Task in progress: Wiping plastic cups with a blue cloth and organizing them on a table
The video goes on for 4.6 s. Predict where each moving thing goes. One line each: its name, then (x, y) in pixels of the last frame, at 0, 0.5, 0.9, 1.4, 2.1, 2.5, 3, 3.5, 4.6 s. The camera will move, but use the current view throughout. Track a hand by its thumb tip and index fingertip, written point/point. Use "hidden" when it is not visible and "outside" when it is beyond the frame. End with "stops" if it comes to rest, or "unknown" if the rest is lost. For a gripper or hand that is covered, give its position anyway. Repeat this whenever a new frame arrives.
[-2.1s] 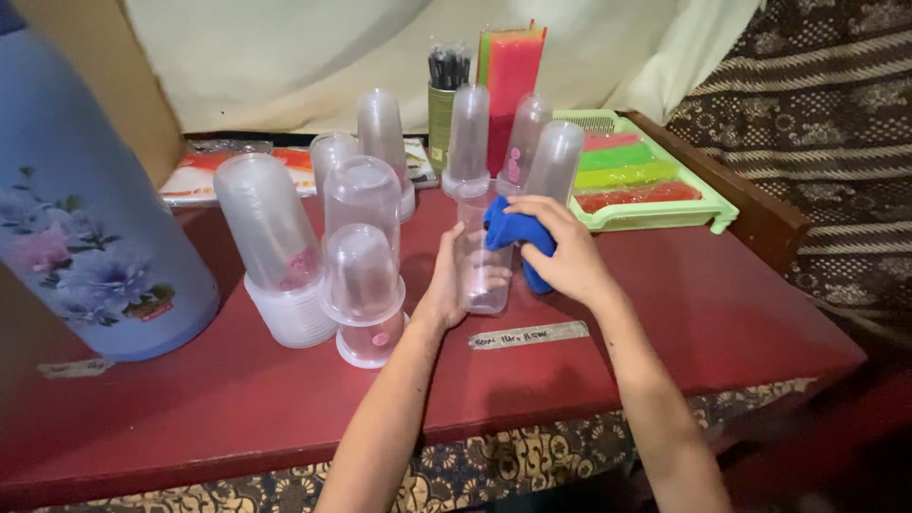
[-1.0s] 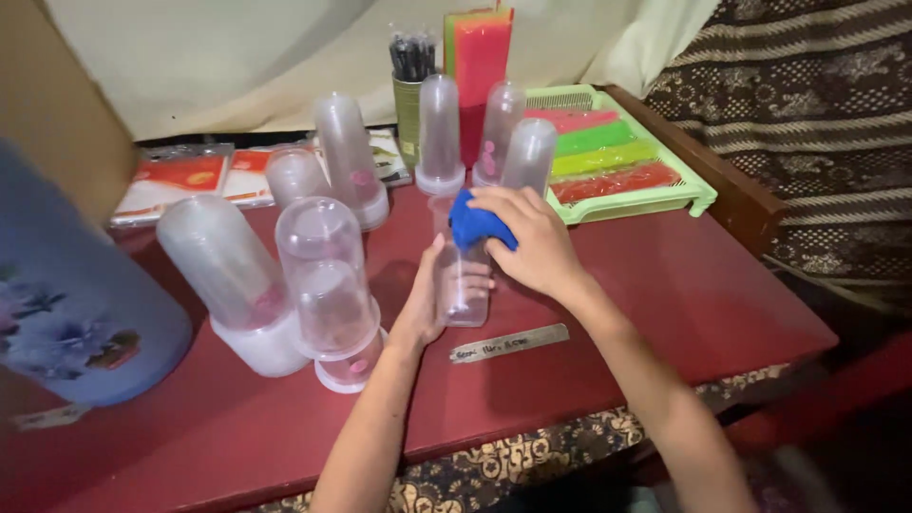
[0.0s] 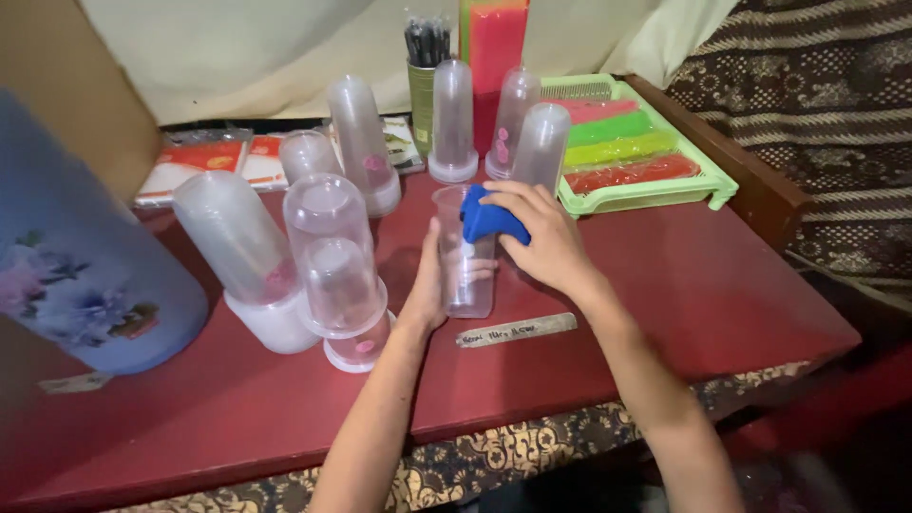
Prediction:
blue cloth: (492, 221) (494, 225) (482, 238) (486, 236) (494, 279) (507, 292) (495, 234) (491, 225) (496, 237)
left hand: (433, 215)/(464, 232) (443, 214)/(466, 220) (429, 218)/(457, 228) (417, 227)/(449, 223) (430, 213)/(449, 215) (420, 219)/(450, 222) (428, 214)/(467, 223) (434, 215)/(465, 217) (430, 205)/(463, 213)
right hand: (501, 238)/(483, 200) (505, 241)/(489, 205) (497, 255)/(476, 221) (497, 250)/(476, 216) (497, 283)/(463, 259) (507, 299)/(471, 280) (502, 250)/(483, 213) (502, 241)/(482, 201) (499, 258)/(498, 220)

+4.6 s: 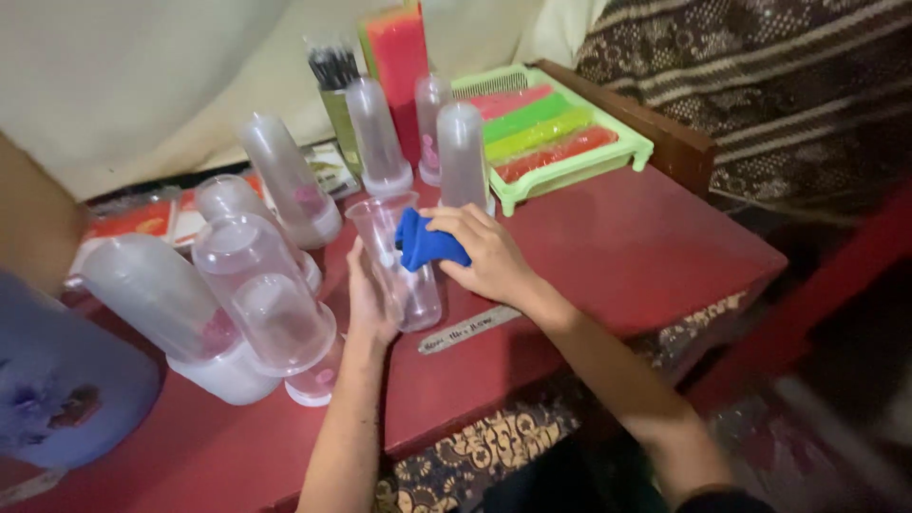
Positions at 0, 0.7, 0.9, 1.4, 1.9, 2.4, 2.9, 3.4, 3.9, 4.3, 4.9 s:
blue cloth: (428, 244) (432, 246) (435, 246) (443, 258) (423, 263) (422, 265) (432, 267) (434, 272) (444, 255) (449, 256) (438, 277)
clear plastic cup with pink sticker: (400, 266) (408, 266) (410, 265) (424, 276) (415, 266) (415, 263) (413, 257) (414, 262) (408, 260) stops
left hand: (359, 226)/(396, 226) (372, 230)/(390, 224) (363, 241)/(387, 231) (399, 242)/(428, 247) (382, 241)/(405, 241) (387, 247)/(405, 246) (374, 245)/(398, 238) (390, 241)/(406, 238) (380, 243)/(396, 238) (376, 246)/(396, 239) (378, 251)/(397, 236)
right hand: (437, 263)/(424, 227) (443, 260)/(431, 229) (441, 258)/(428, 228) (452, 273)/(434, 244) (438, 275)/(413, 247) (438, 276)/(413, 248) (442, 275)/(423, 255) (446, 278)/(424, 258) (454, 266)/(438, 240) (458, 266)/(442, 239) (448, 285)/(428, 265)

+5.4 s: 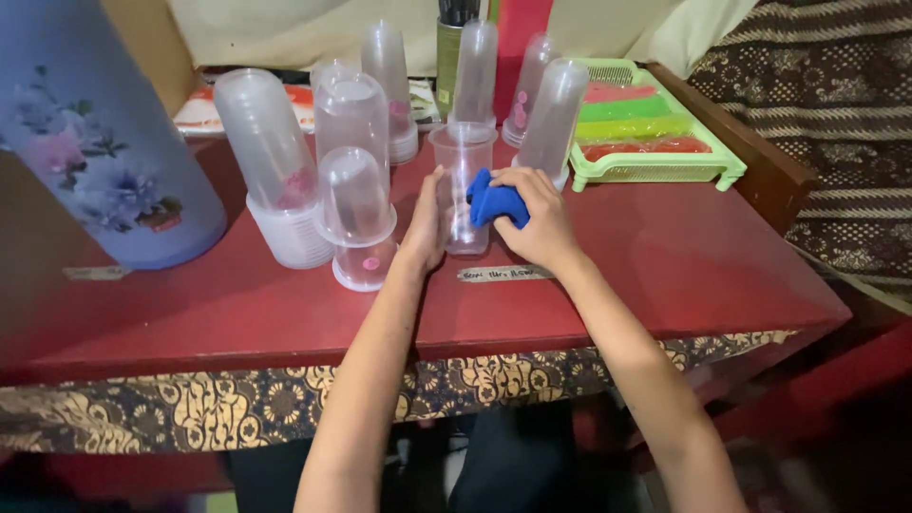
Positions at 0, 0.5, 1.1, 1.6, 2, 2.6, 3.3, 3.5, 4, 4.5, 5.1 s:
blue cloth: (496, 202) (491, 208) (522, 303) (492, 165) (456, 203) (488, 181) (478, 188) (464, 202) (464, 207) (474, 188) (460, 211)
clear plastic cup with pink sticker: (463, 191) (460, 190) (455, 246) (477, 217) (452, 197) (466, 206) (457, 202) (453, 198) (456, 192) (463, 203) (460, 198)
left hand: (443, 163)/(455, 164) (437, 169)/(447, 167) (426, 226)/(446, 233) (459, 183)/(459, 186) (423, 171)/(424, 175) (444, 172)/(441, 177) (440, 158)/(455, 166) (425, 164)/(449, 170) (442, 170)/(459, 183) (442, 159)/(437, 177) (437, 167)/(464, 180)
right hand: (504, 215)/(493, 188) (498, 222)/(488, 191) (528, 322)/(529, 294) (497, 174)/(489, 142) (464, 218)/(450, 180) (488, 189)/(488, 162) (477, 197)/(479, 169) (462, 214)/(463, 184) (462, 217)/(463, 188) (475, 198)/(474, 169) (454, 241)/(457, 188)

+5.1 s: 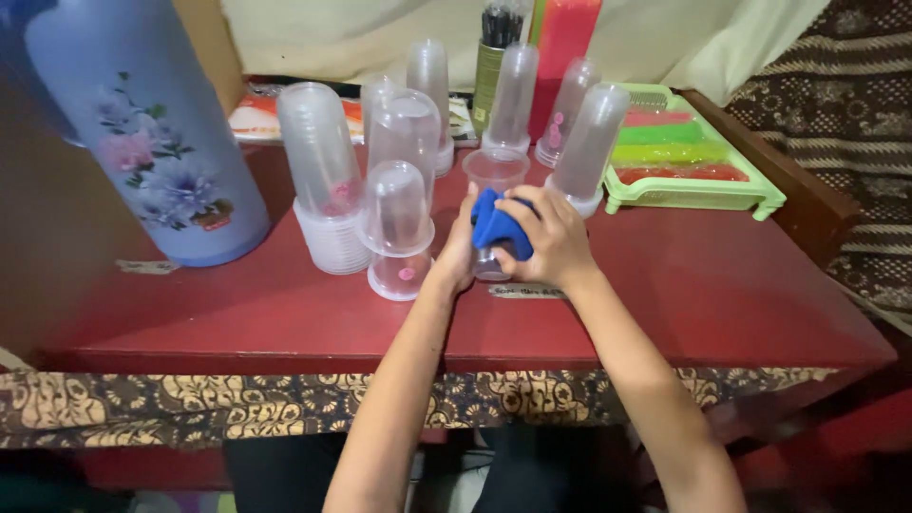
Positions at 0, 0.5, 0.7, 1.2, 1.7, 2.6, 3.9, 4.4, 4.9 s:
blue cloth: (499, 225) (515, 207) (512, 207) (494, 228) (535, 200) (539, 232) (491, 250) (501, 230) (556, 254)
clear plastic cup with pink sticker: (494, 212) (501, 227) (497, 224) (493, 211) (498, 219) (489, 212) (483, 200) (474, 199) (487, 208)
left hand: (475, 181)/(499, 195) (490, 182)/(505, 199) (487, 182)/(504, 199) (468, 186)/(498, 204) (471, 187)/(503, 207) (463, 178)/(502, 192) (460, 190)/(487, 205) (462, 183)/(480, 202) (449, 186)/(474, 192)
right hand: (491, 254)/(497, 202) (509, 217)/(519, 184) (507, 215)/(516, 186) (489, 241)/(495, 206) (530, 191)/(542, 170) (522, 207)/(528, 198) (467, 288)/(469, 254) (486, 250)/(502, 212) (532, 217)/(549, 213)

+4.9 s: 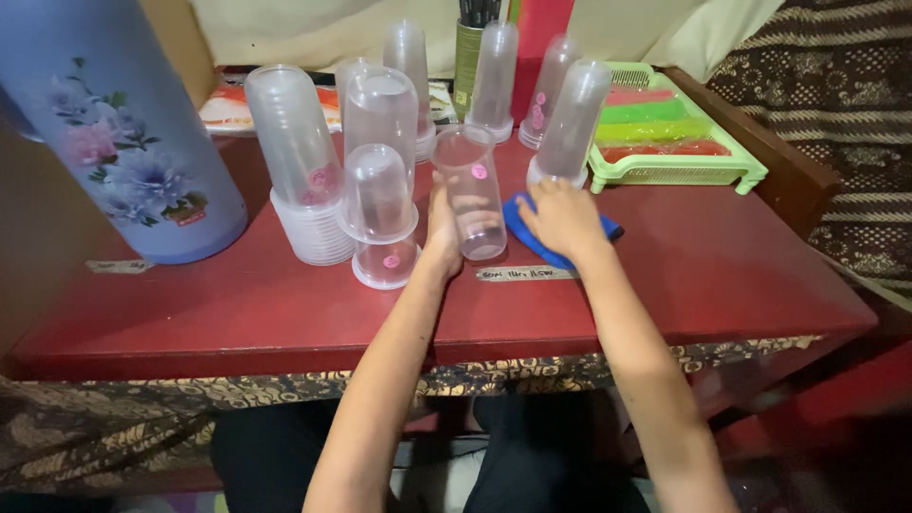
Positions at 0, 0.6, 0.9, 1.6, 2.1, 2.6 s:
clear plastic cup with pink sticker: (472, 194) (484, 186) (500, 168) (487, 154) (528, 27) (428, 40)
left hand: (432, 173)/(457, 178) (437, 170)/(466, 164) (469, 168)/(477, 167) (460, 168)/(477, 179) (460, 176)/(478, 181) (464, 179)/(480, 182)
right hand: (517, 200)/(533, 196) (505, 176)/(502, 184) (529, 154)/(502, 177) (500, 198)/(523, 130) (584, 67)/(640, 17) outside

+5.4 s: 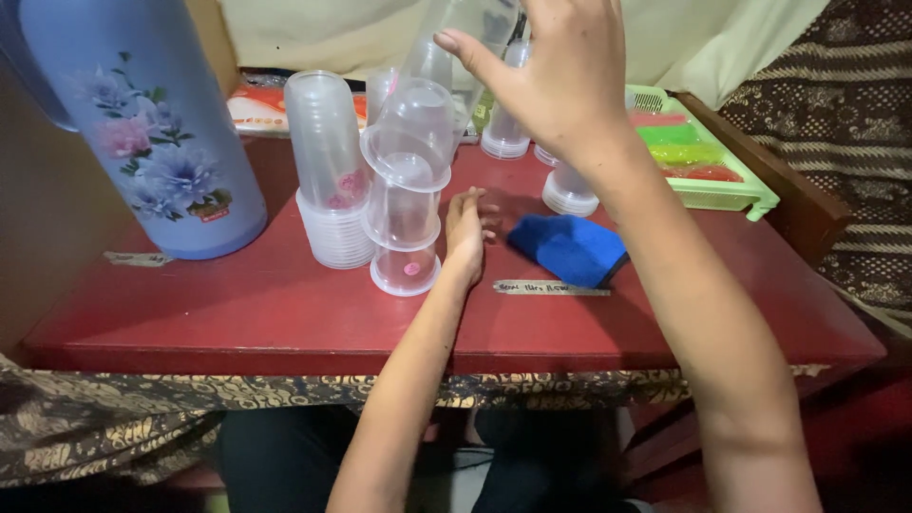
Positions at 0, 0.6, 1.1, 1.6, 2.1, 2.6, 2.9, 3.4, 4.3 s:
stack of clear plastic cups: (570, 185) (570, 185) (570, 185) (570, 185) (595, 149) (583, 152) (586, 158) (593, 155) (506, 136)
left hand: (472, 190)/(485, 192) (472, 191)/(486, 193) (472, 190)/(484, 192) (478, 191)/(486, 195) (485, 193)/(490, 197) (571, 220)/(504, 153) (570, 208)/(516, 163) (534, 180)/(530, 179) (475, 169)/(476, 173)

